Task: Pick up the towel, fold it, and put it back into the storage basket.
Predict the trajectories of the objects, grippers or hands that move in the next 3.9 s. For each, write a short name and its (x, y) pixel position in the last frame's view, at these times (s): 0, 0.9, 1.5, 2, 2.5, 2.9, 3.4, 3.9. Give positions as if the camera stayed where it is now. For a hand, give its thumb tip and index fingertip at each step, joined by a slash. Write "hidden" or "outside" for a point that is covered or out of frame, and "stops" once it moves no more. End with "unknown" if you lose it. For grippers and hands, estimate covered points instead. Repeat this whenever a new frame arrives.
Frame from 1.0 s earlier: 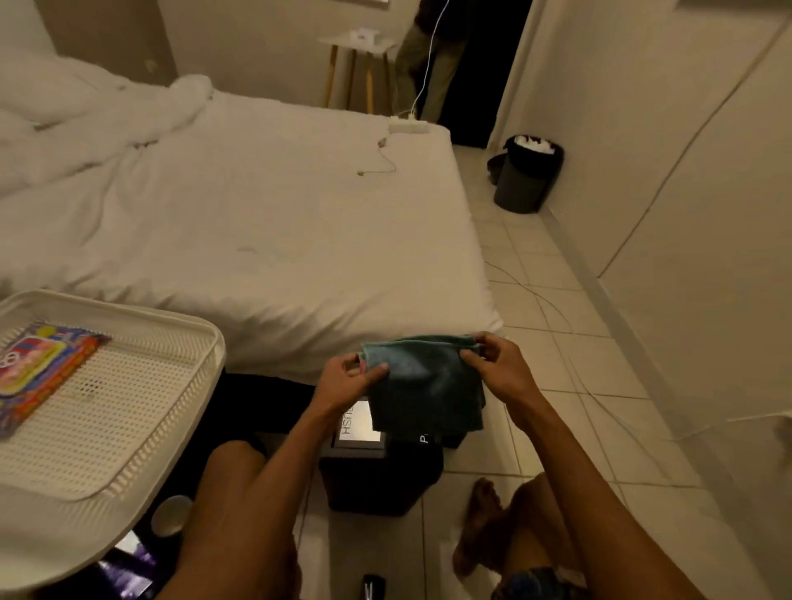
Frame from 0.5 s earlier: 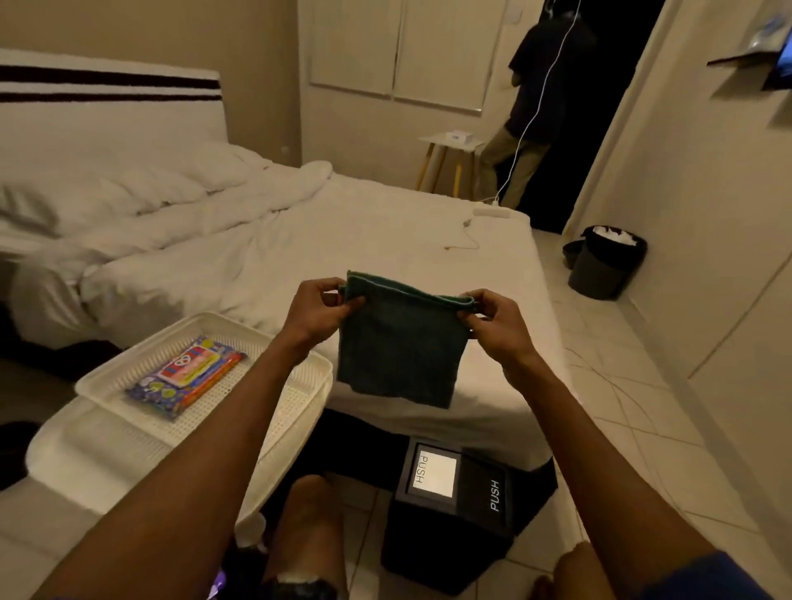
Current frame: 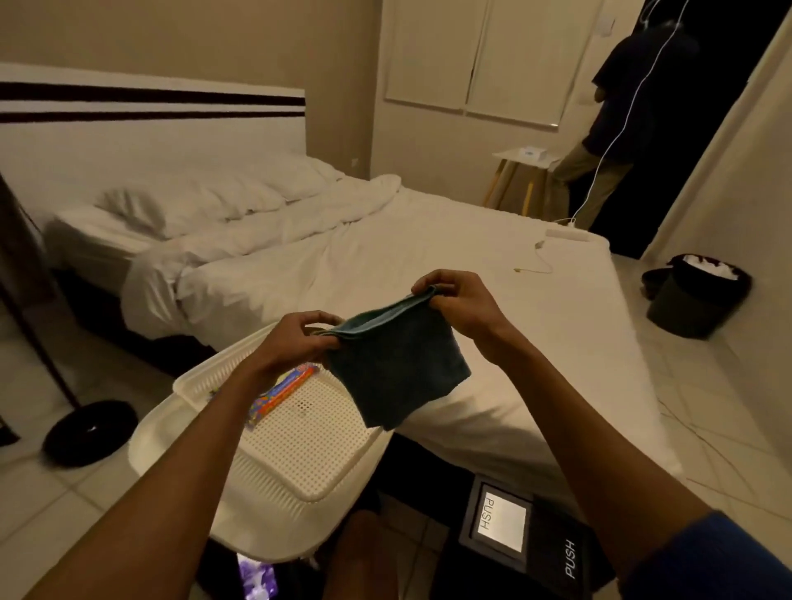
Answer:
teal towel: (396, 362) (362, 326) (334, 296) (344, 326) (327, 346) (318, 344) (308, 427) (321, 431)
left hand: (340, 345)/(344, 331) (361, 273)/(362, 273) (305, 251)/(306, 245) (294, 277)/(298, 271) (281, 304)/(286, 297) (274, 321)/(279, 314) (267, 425)/(277, 424) (307, 406)/(303, 393)
right hand: (440, 306)/(414, 295) (388, 289)/(390, 265) (395, 265)/(391, 264) (398, 277)/(392, 273) (380, 308)/(376, 305) (364, 341)/(357, 337) (338, 435)/(330, 433) (380, 396)/(382, 391)

